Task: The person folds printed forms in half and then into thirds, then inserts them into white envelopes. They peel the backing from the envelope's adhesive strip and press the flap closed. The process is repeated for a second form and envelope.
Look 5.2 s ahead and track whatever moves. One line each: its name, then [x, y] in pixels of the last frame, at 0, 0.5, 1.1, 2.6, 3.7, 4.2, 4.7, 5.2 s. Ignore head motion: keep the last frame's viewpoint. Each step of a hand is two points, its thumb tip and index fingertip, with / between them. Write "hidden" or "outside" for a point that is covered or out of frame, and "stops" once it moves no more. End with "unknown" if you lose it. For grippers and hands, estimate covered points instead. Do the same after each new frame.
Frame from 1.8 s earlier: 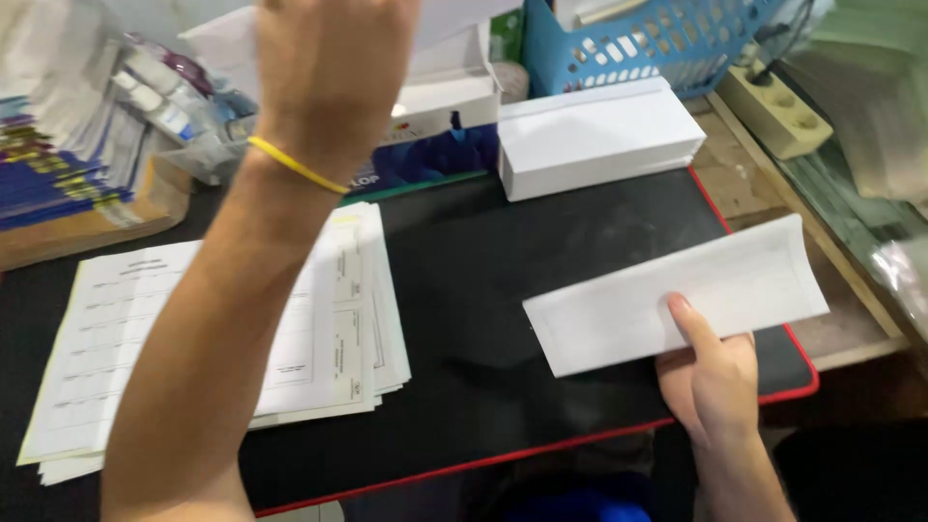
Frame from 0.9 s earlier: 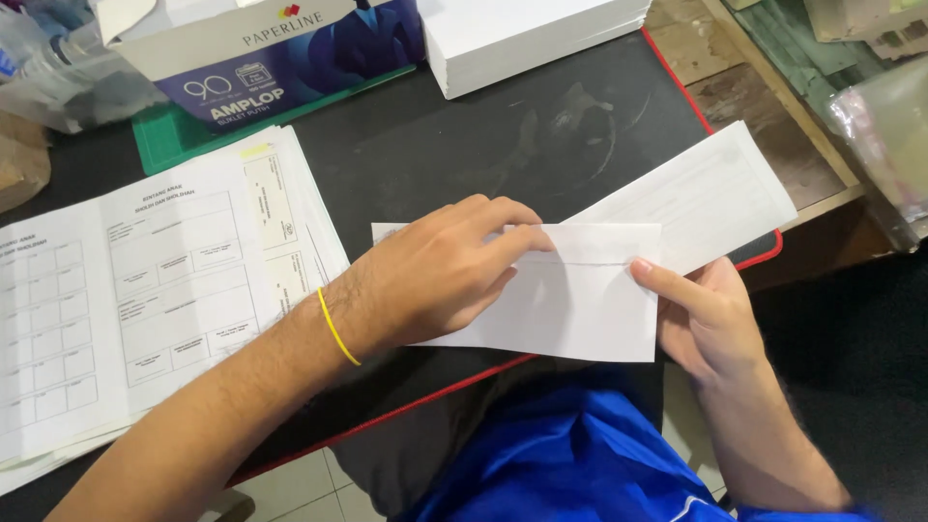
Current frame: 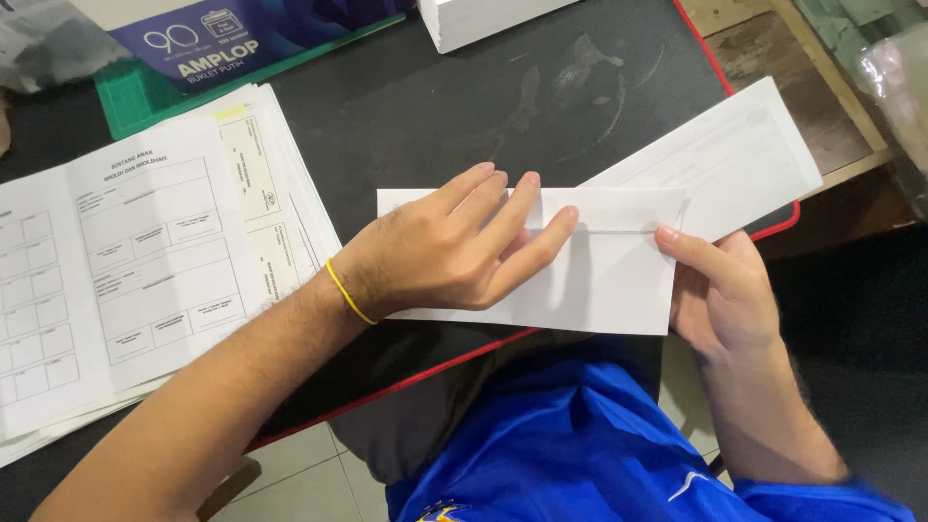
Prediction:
white envelope: [529, 261] [506, 277] [506, 248] [492, 270] [465, 253] [465, 258] [471, 270] [470, 261]
narrow folded white form: [679, 177] [704, 172] [688, 152] [635, 113] [633, 186] [643, 190] [616, 204] [549, 207]
left hand: [530, 224]/[565, 217] [498, 191]/[555, 192] [569, 310]/[568, 216] [531, 261]/[562, 267] [550, 290]/[525, 274] [546, 306]/[527, 284] [544, 312]/[530, 292] [562, 289]/[527, 273]
right hand: [662, 234]/[654, 172] [686, 264]/[680, 162] [621, 212]/[638, 162] [620, 153]/[621, 132] [649, 190]/[637, 181] [660, 176]/[658, 188] [586, 178]/[618, 201] [533, 194]/[551, 194]

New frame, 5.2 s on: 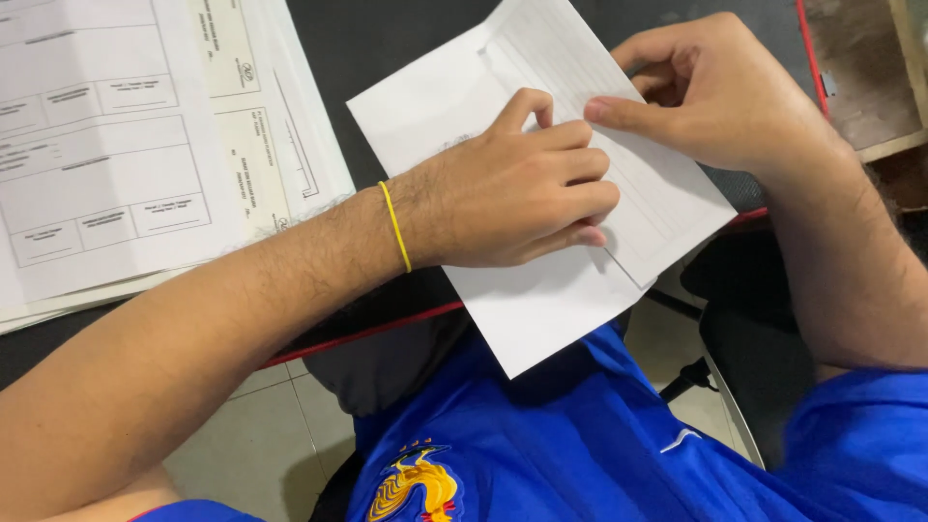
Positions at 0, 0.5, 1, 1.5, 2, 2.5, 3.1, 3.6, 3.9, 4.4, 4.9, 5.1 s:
white envelope: [505, 186] [501, 185] [501, 175] [502, 169] [504, 167] [507, 168] [527, 155] [529, 102] [480, 88] [471, 97] [465, 87] [455, 84]
narrow folded white form: [602, 133] [579, 140] [606, 135] [578, 139] hidden hidden hidden hidden hidden hidden hidden hidden
left hand: [607, 231]/[571, 207] [611, 226]/[575, 199] [616, 223]/[583, 199] [610, 216]/[584, 191] [628, 229]/[596, 202] [645, 228]/[600, 202] [639, 226]/[664, 161] [497, 29]/[493, 7] [398, 10]/outside [387, 14]/outside [352, 12]/[382, 33] [342, 7]/[361, 47]
right hand: [586, 114]/[607, 118] [584, 141]/[583, 100] [610, 119]/[629, 85] [606, 130]/[594, 100] [593, 162]/[548, 147] [606, 162]/[616, 178] [602, 154]/[573, 158] [555, 63]/[534, 58] [521, 28]/[509, 52] [511, 63]/[500, 56] [518, 46]/[514, 30] [509, 42]/[523, 32]

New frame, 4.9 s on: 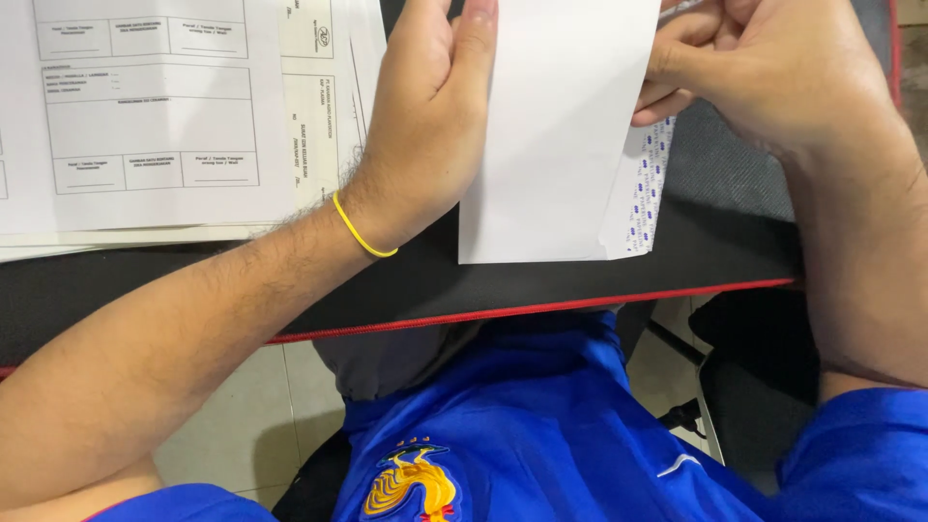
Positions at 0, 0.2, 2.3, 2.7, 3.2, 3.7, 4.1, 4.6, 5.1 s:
white envelope: [566, 94] [557, 89] [615, 28] outside outside outside outside outside outside
left hand: outside/[501, 22] outside/[479, 33] outside outside outside outside outside [444, 179]/[393, 78] [240, 240]/[166, 113]
right hand: [624, 61]/[622, 43] [617, 55]/[631, 48] outside outside outside outside outside unknown

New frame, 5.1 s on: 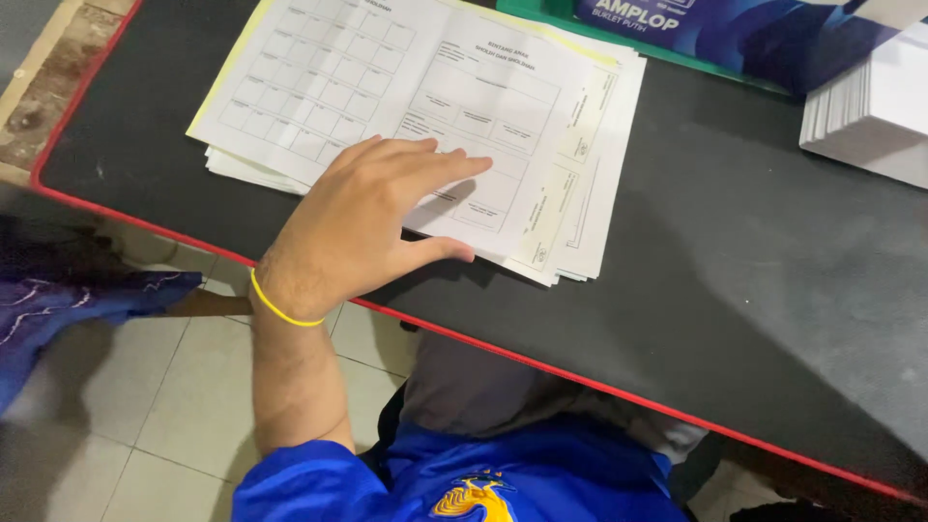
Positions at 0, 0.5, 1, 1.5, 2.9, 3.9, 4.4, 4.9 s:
white printed form with grid tables: [392, 116] [399, 116] [395, 116] [543, 172] [714, 310] [758, 291] [768, 308] [775, 320]
left hand: [470, 262]/[484, 171] [438, 206]/[457, 207] [455, 210]/[463, 222] [536, 320]/[562, 317] [586, 315]/[599, 286] [705, 369]/[698, 343] [725, 429]/[668, 267] [680, 351]/[722, 276]
right hand: [844, 159]/[859, 136] [699, 204]/[699, 196] [704, 207]/[700, 206] [716, 207]/[742, 177] unknown

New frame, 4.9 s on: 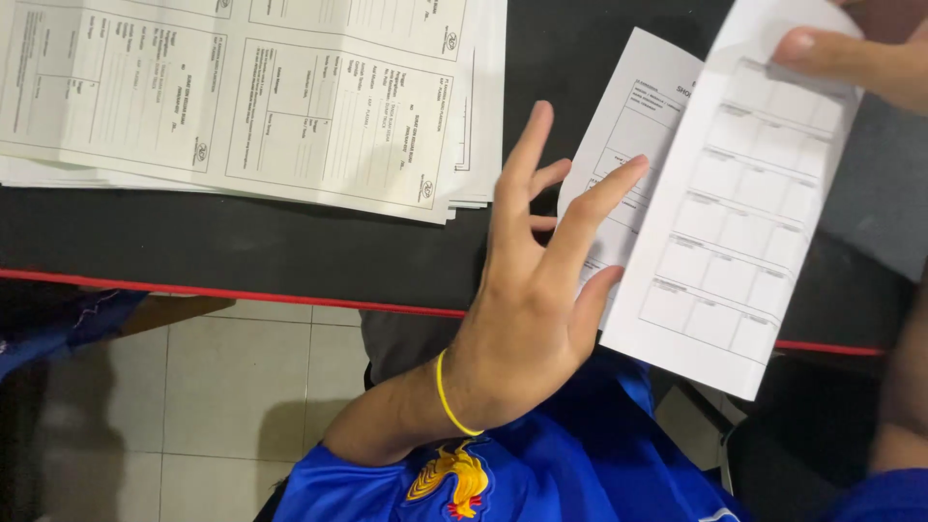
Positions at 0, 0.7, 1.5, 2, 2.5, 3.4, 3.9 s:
white printed form with grid tables: [725, 203] [697, 283] [674, 285] [654, 303] [649, 306] [646, 320] [643, 320]
left hand: [616, 269]/[636, 174] [654, 270]/[561, 102] [618, 250]/[619, 140] [589, 244]/[609, 157] [591, 249]/[616, 170] [620, 226]/[627, 175] [620, 228]/[630, 175]
right hand: [765, 54]/[768, 59] [687, 138]/[689, 141] [706, 205]/[676, 131] [682, 191]/[651, 93] [667, 196]/[634, 122] [644, 204]/[623, 207] [645, 203]/[624, 211]

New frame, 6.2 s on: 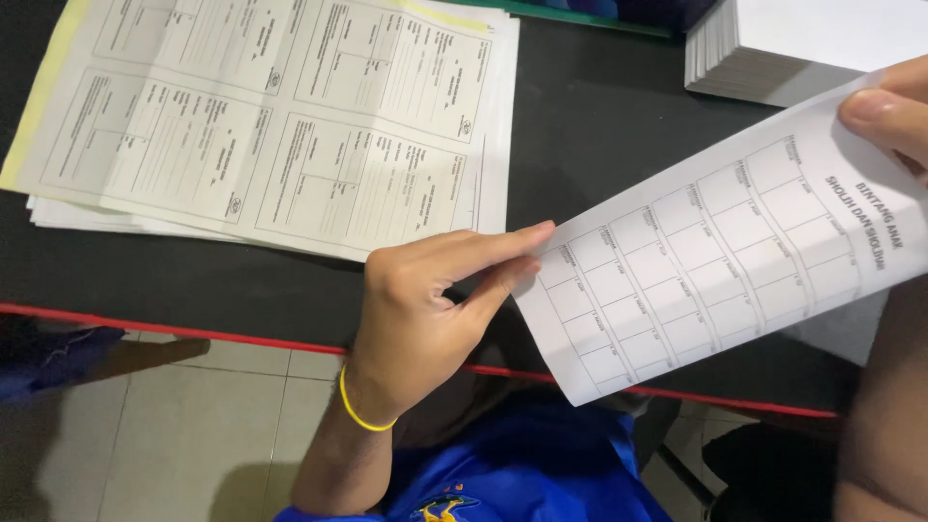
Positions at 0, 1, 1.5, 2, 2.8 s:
white printed form with grid tables: [725, 254] [693, 247] [673, 229] [674, 205] [651, 160]
left hand: [536, 265]/[544, 231] [563, 207]/[573, 199] [563, 162]/[599, 141] [600, 139]/[581, 140] [594, 206]/[583, 126]
right hand: [834, 99]/[810, 140] [810, 147]/[809, 132] [751, 172]/[743, 162] [774, 180]/[732, 179] unknown

